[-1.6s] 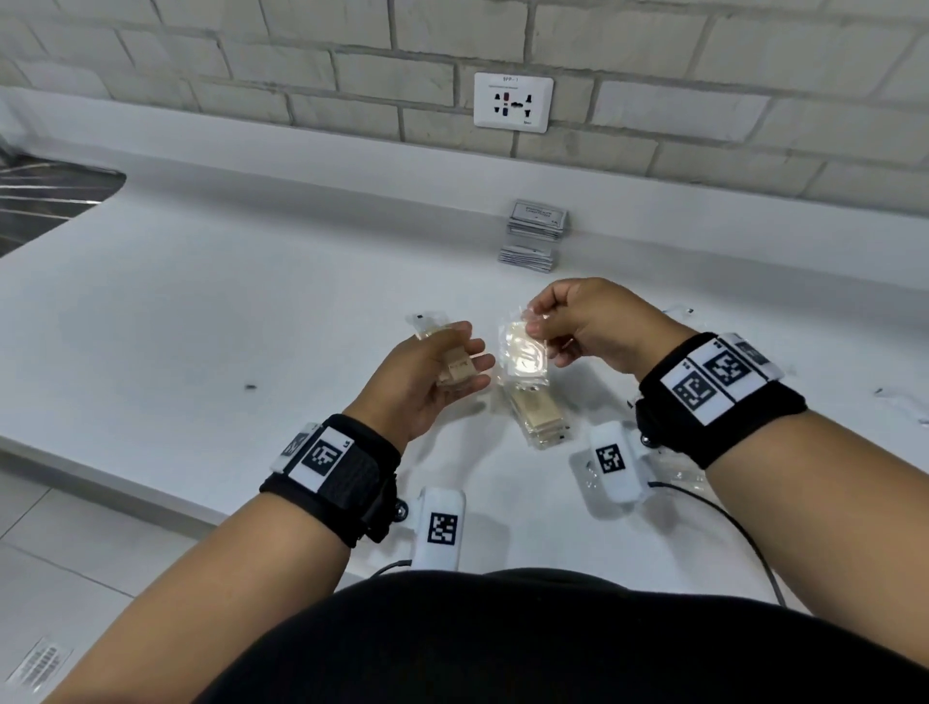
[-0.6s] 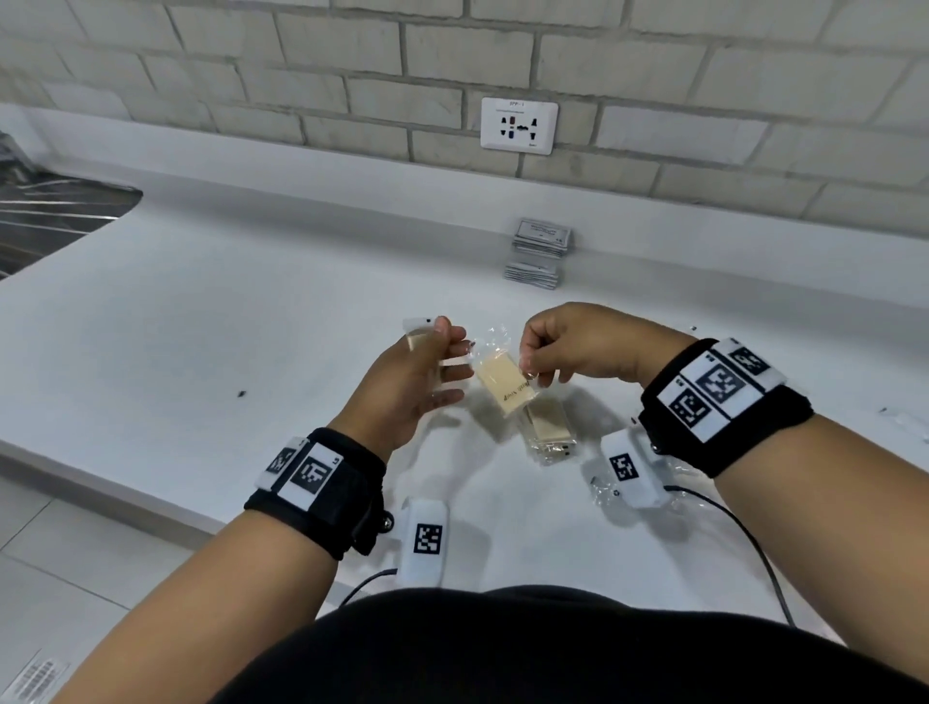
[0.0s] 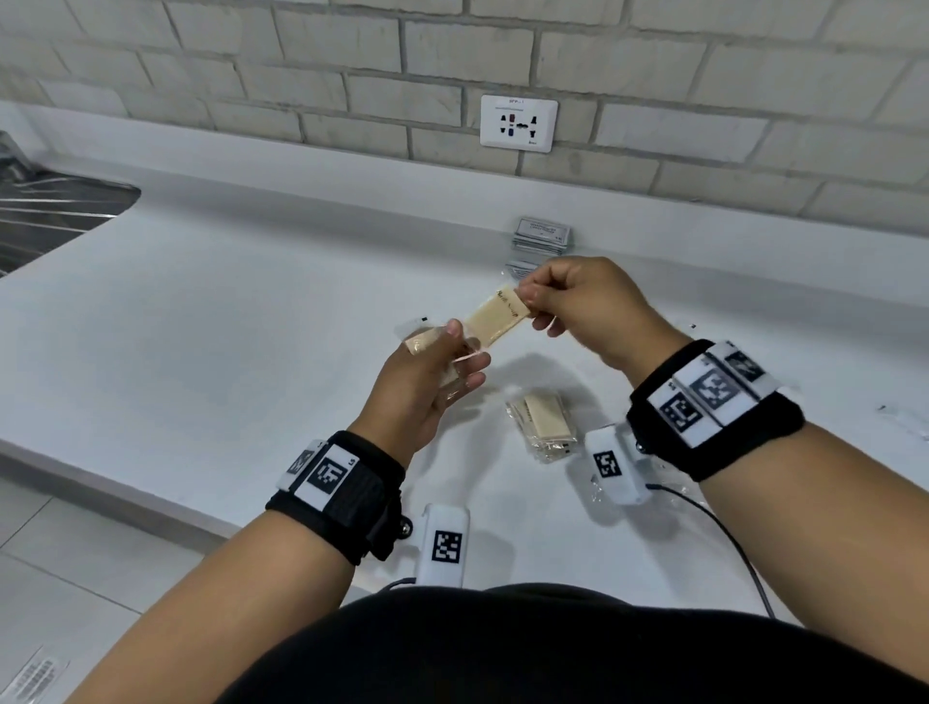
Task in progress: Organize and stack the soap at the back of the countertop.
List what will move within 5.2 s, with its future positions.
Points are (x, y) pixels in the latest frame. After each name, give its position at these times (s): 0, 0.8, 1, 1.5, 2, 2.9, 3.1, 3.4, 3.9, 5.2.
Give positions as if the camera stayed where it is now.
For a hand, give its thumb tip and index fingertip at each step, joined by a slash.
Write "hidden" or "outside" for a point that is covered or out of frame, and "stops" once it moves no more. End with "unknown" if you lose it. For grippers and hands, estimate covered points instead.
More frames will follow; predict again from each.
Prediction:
wrapped cream soap bar: (495, 316) (502, 346) (513, 356) (548, 409) (548, 409) hidden hidden hidden hidden hidden
wrapped cream soap bar: (427, 344) (450, 343) (460, 346) (471, 360) (524, 333) (550, 377) (553, 404) hidden hidden hidden
stack of wrapped soap bars: (543, 424) (543, 424) (543, 424) (543, 424) (543, 424) (543, 424) (543, 424) (549, 419) (533, 414) (517, 402)
left hand: (458, 323)/(466, 332) (495, 344)/(490, 338) (500, 337)/(504, 338) (437, 305)/(501, 318) (439, 313)/(481, 349) (498, 355)/(498, 358) (516, 401)/(509, 418) (522, 407)/(519, 422) (509, 424)/(517, 431) (505, 426)/(499, 353)
right hand: (524, 293)/(520, 299) (517, 350)/(525, 349) (529, 356)/(533, 346) (519, 359)/(529, 362) (536, 338)/(538, 339) (551, 358)/(547, 322) (558, 379)/(572, 350) (533, 420)/(548, 422) (511, 441)/(526, 433) (525, 437)/(524, 369)

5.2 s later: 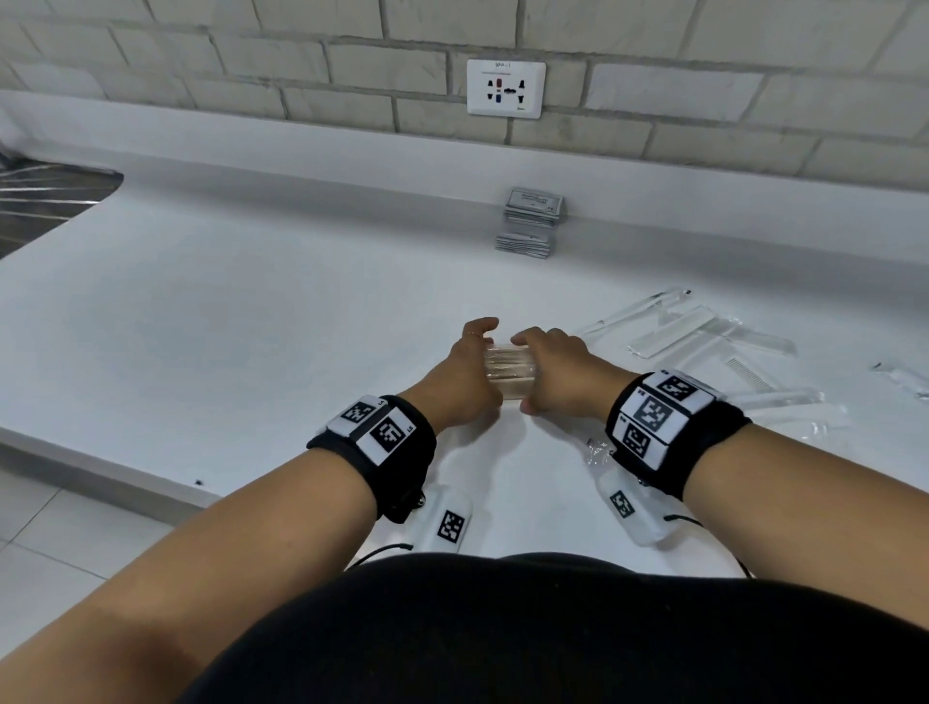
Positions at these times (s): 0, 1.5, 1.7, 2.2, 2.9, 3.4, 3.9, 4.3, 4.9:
stack of wrapped soap bars: (509, 370) (510, 375) (511, 369) (576, 250) (616, 222) (617, 219) stops
left hand: (499, 396)/(491, 324) (498, 396)/(503, 356) (503, 393)/(498, 350) (572, 258)/(566, 264) (614, 222)/(611, 227) (608, 229)/(593, 213) (604, 222)/(592, 205) (613, 240)/(584, 209) (590, 222)/(590, 209)
right hand: (520, 407)/(517, 340) (518, 398)/(519, 360) (510, 384)/(502, 344) (576, 251)/(571, 249) (618, 232)/(620, 226) (621, 224)/(619, 237) (619, 213)/(616, 221) (637, 223)/(631, 232) (628, 229)/(621, 233)

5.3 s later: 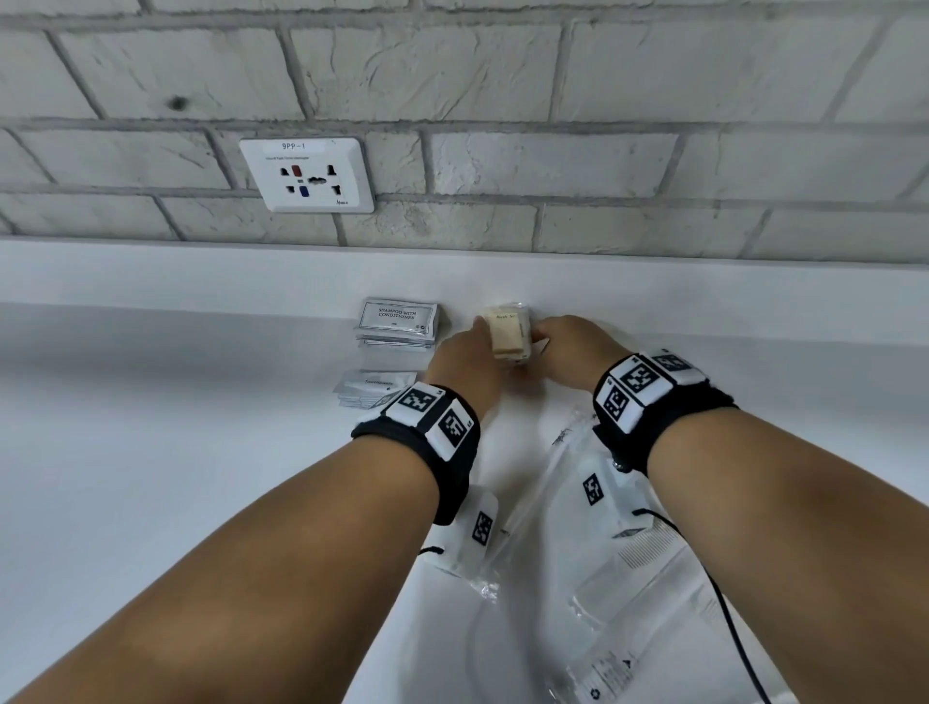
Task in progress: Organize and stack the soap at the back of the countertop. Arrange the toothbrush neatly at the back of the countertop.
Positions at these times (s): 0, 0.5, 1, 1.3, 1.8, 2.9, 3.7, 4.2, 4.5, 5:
wrapped white toothbrush: (534, 496) (534, 496) (534, 496) (534, 496) (534, 496) (510, 598) outside outside outside outside
wrapped white toothbrush: hidden hidden hidden hidden hidden (616, 649) (754, 699) (695, 696) outside outside
left hand: (487, 356)/(474, 314) (474, 302)/(479, 325) (457, 280)/(471, 322) (460, 280)/(489, 324) (477, 286)/(476, 305) (445, 653)/(425, 611) outside outside outside outside
right hand: (525, 358)/(520, 350) (537, 321)/(525, 327) (508, 317)/(500, 331) (502, 363)/(505, 347) (553, 367)/(546, 355) (702, 647)/(679, 650) outside outside outside outside

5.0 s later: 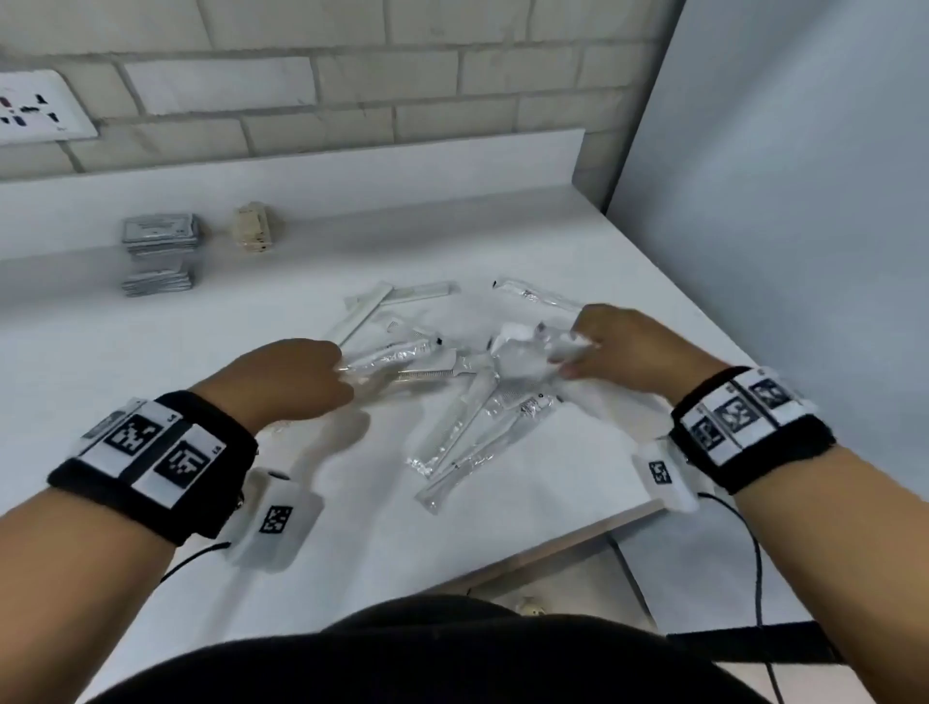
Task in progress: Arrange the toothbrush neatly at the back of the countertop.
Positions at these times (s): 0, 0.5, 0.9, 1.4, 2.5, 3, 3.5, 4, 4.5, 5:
wrapped white toothbrush: (389, 357) (561, 269) (578, 306) (501, 202) (366, 239) (336, 250) (333, 244) (330, 244) (330, 238) (323, 242)
wrapped white toothbrush: (540, 345) (593, 338) (676, 229) (580, 189) (406, 206) (420, 215) (366, 188) (357, 232) (343, 232) (331, 229)
left hand: (345, 386)/(326, 386) (532, 290)/(521, 264) (548, 299)/(539, 301) (538, 206)/(551, 218) (381, 255)/(369, 228) (342, 260)/(325, 232) (345, 268)/(334, 235) (343, 265)/(331, 234) (340, 267)/(331, 227) (335, 270)/(321, 233)
right hand: (556, 370)/(572, 350) (618, 351)/(611, 347) (642, 278)/(648, 277) (526, 261)/(509, 229) (408, 233)/(402, 215) (433, 242)/(436, 221) (395, 204)/(391, 209) (393, 216)/(405, 231) (360, 247)/(347, 217) (346, 268)/(332, 233)

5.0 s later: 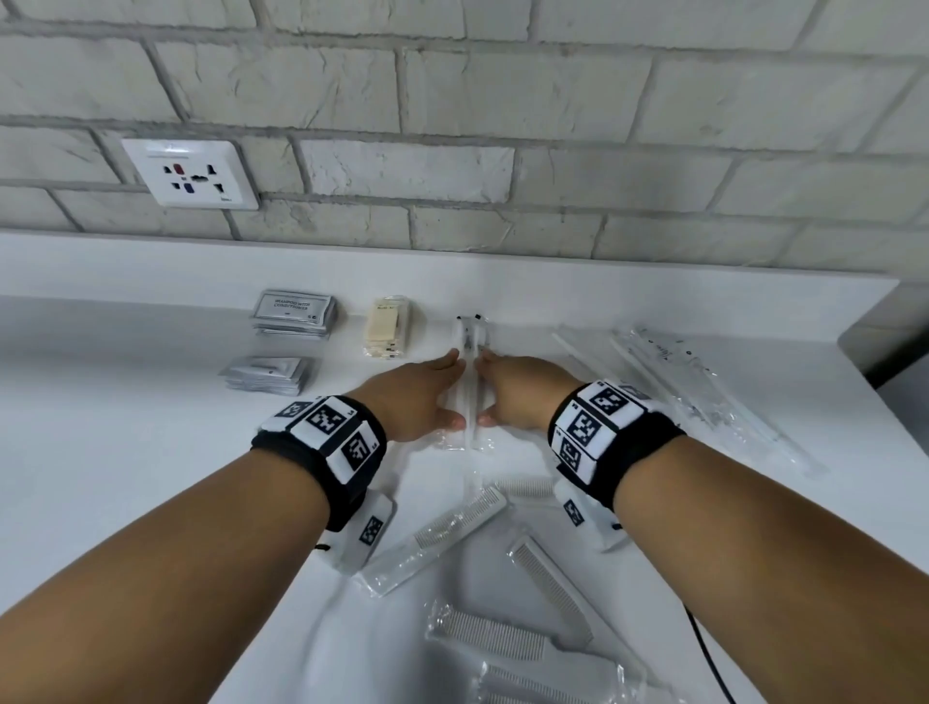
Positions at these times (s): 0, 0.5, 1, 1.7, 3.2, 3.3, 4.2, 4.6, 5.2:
wrapped white toothbrush: (588, 359) (585, 365) (554, 408) (511, 384) (514, 372) stops
wrapped white toothbrush: hidden hidden hidden hidden (580, 377) (580, 377) (568, 386) (536, 383) (534, 372)
left hand: (465, 419)/(463, 356) (483, 422)/(479, 363) (489, 414)/(486, 357) (492, 421)/(490, 367) (523, 446)/(523, 382) (522, 445)/(522, 381) (521, 444)/(521, 382) (531, 405)/(526, 362) (558, 432)/(548, 377)
right hand: (481, 418)/(477, 358) (610, 378)/(600, 379) (594, 367)/(555, 336) (524, 384)/(516, 343) (634, 359)/(598, 343) (624, 372)/(622, 377) (599, 394)/(579, 389) (587, 379)/(573, 364) (636, 391)/(597, 382)

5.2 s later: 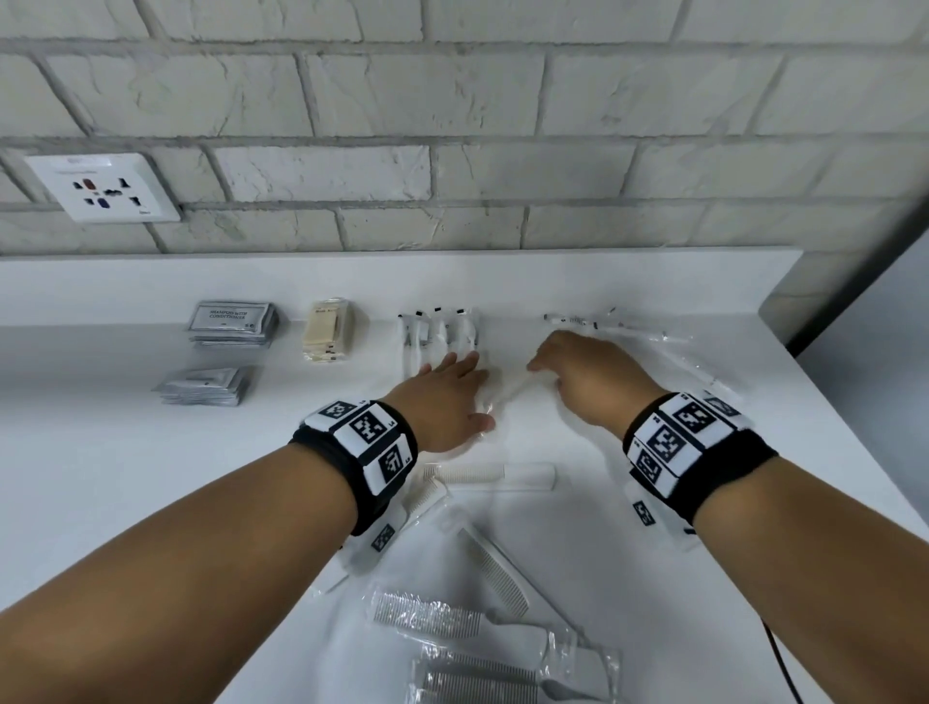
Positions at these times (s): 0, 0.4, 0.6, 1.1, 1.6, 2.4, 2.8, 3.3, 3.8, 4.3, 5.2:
wrapped white toothbrush: (534, 377) (549, 402) (529, 357) (520, 370) (496, 374) (491, 362) stops
wrapped white toothbrush: (617, 328) (617, 328) (617, 328) (617, 328) (617, 328) (598, 325) (596, 330) (531, 377) (514, 375) stops
wrapped white toothbrush: (700, 372) (700, 372) (700, 372) (700, 372) (700, 372) hidden hidden hidden hidden (600, 364) (538, 375)
left hand: (494, 418)/(484, 366) (491, 417)/(486, 365) (488, 416)/(484, 364) (483, 417)/(480, 365) (484, 415)/(479, 365) (518, 430)/(515, 371) (513, 428)/(513, 371) (509, 425)/(510, 373) (529, 423)/(528, 357) (530, 437)/(528, 372) (504, 403)/(503, 343)
right hand: (566, 372)/(531, 367) (566, 386)/(555, 390) (547, 341)/(542, 343) (523, 380)/(537, 368) (500, 391)/(515, 373) (624, 312)/(618, 308) (615, 329)/(609, 332) (541, 370)/(556, 380) (553, 358)/(567, 359) (611, 362)/(605, 363) (556, 358)/(554, 344)

